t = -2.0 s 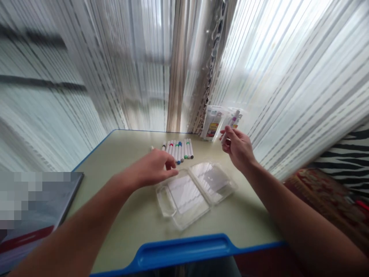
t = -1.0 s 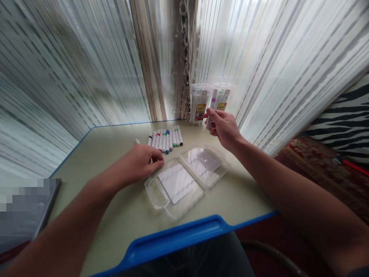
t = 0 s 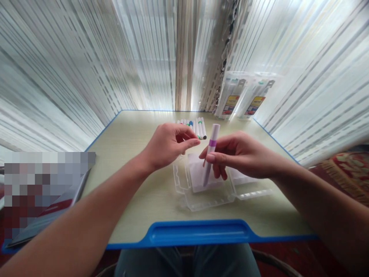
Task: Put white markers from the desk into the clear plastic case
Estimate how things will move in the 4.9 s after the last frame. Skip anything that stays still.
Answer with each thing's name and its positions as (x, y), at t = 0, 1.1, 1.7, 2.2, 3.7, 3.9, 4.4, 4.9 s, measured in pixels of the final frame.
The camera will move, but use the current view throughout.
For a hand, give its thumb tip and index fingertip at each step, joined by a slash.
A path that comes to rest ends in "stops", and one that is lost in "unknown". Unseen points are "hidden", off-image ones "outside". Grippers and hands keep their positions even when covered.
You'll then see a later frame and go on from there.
white marker with purple band: (210, 155) (199, 169) (203, 167) (204, 168) (205, 169) (208, 169) (224, 134) (229, 124)
clear plastic hinged case: (218, 182) (218, 182) (218, 182) (218, 182) (218, 182) (219, 176) (228, 192) (233, 199)
left hand: (201, 143)/(199, 144) (198, 146)/(195, 147) (203, 139)/(197, 141) (203, 139)/(197, 140) (199, 140)/(200, 139) (197, 142)/(197, 142) (203, 166)/(202, 160) (215, 154)/(207, 149)
right hand: (207, 161)/(204, 164) (195, 173)/(198, 169) (193, 168)/(205, 171) (195, 169)/(208, 175) (198, 170)/(211, 179) (203, 168)/(215, 175) (218, 125)/(232, 140) (224, 116)/(233, 129)

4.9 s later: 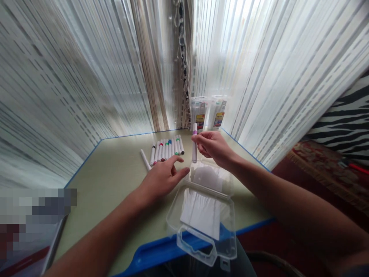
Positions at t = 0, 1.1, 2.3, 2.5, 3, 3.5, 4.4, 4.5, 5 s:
white marker with purple band: (195, 143) (209, 125) (189, 168) (191, 172) (188, 183) stops
clear plastic hinged case: (206, 206) (216, 186) (215, 180) (214, 185) stops
left hand: (189, 169)/(185, 164) (190, 187)/(191, 190) (181, 172)/(180, 166) (182, 174)/(181, 167) (184, 177)/(184, 171) (186, 173)/(184, 170) (196, 191)/(183, 166) stops
right hand: (189, 137)/(199, 146) (204, 120)/(209, 126) (185, 153)/(191, 149) (184, 157)/(189, 155) (181, 166)/(186, 162) (180, 169)/(183, 165) (187, 177)/(184, 165) stops

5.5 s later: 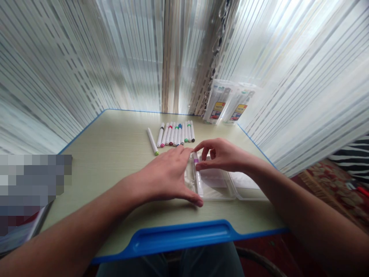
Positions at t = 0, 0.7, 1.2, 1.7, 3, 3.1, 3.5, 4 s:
white marker with lime green end: (153, 142) (153, 142) (153, 142) (153, 142) (153, 142) (153, 142) (147, 140) (195, 139)
left hand: (202, 206)/(196, 155) (203, 202)/(194, 158) (203, 202)/(194, 157) (200, 201)/(193, 156) (152, 139)/(146, 132) (152, 140)/(146, 132) (151, 139)/(148, 128) (201, 137)/(196, 139)
right hand: (196, 169)/(193, 155) (197, 167)/(193, 155) (198, 168)/(193, 156) (199, 149)/(197, 142) (218, 127)/(220, 135) unknown

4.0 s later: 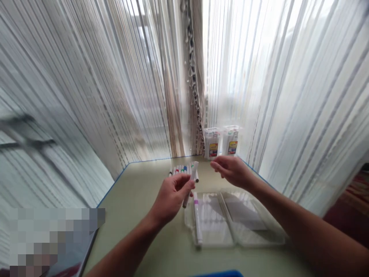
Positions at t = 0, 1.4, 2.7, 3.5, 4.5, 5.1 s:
white marker with lime green end: (190, 185) (197, 180) (184, 170) stops
left hand: (197, 180)/(195, 181) (203, 202)/(208, 203) (171, 173)/(176, 170) (178, 172)/(177, 176) (172, 172)/(177, 175) (173, 172)/(176, 172)
right hand: (211, 163)/(213, 168) (198, 184)/(196, 187) (207, 168)/(204, 166) (206, 171)/(204, 167) (208, 169)/(205, 168) (207, 173)/(205, 162)

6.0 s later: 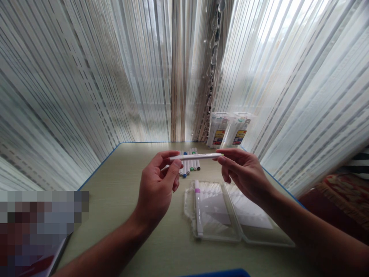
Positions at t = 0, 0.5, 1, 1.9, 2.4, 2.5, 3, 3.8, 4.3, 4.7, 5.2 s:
white marker with lime green end: (196, 156) (198, 158) (194, 163) (195, 161) (196, 159) (195, 159) (191, 164) (195, 160) (195, 159) (196, 159) (194, 163)
left hand: (182, 161)/(180, 155) (180, 159)/(182, 157) (187, 164)/(185, 163) (172, 159)/(180, 159) (175, 158)/(181, 158) (175, 157)/(180, 158) (184, 163)/(182, 163) (174, 160)/(180, 160) (177, 158)/(180, 160) (180, 160)/(181, 158) (186, 163)/(186, 162)
right hand: (219, 160)/(216, 152) (220, 158)/(218, 154) (217, 162)/(214, 159) (220, 158)/(213, 157) (220, 157)/(215, 156) (218, 159)/(214, 155) (215, 164)/(211, 159) (218, 162)/(213, 156) (214, 163)/(210, 157) stops

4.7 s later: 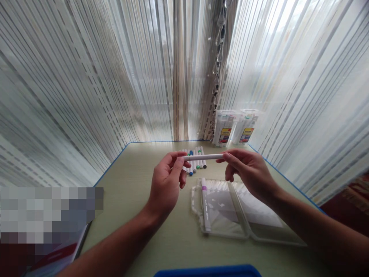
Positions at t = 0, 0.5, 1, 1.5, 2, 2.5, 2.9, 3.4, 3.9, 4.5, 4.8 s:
white marker with lime green end: (202, 157) (200, 160) (202, 158) (202, 155) (202, 155) (202, 154) (202, 155) (199, 159) (203, 171) (208, 179) (202, 170)
left hand: (186, 158)/(187, 156) (192, 160)/(192, 160) (182, 158)/(187, 153) (186, 157)/(188, 151) (188, 158)/(188, 151) (185, 155)/(187, 153) (186, 155)/(188, 159) (191, 160)/(189, 159) (207, 177)/(204, 170) (213, 188)/(212, 178) (202, 174)/(201, 169)
right hand: (223, 156)/(219, 158) (220, 162)/(217, 157) (225, 155)/(218, 154) (227, 151)/(224, 153) (225, 154)/(224, 151) (224, 156)/(223, 154) (225, 155)/(222, 151) (222, 158)/(219, 155) (211, 176)/(208, 169) stops

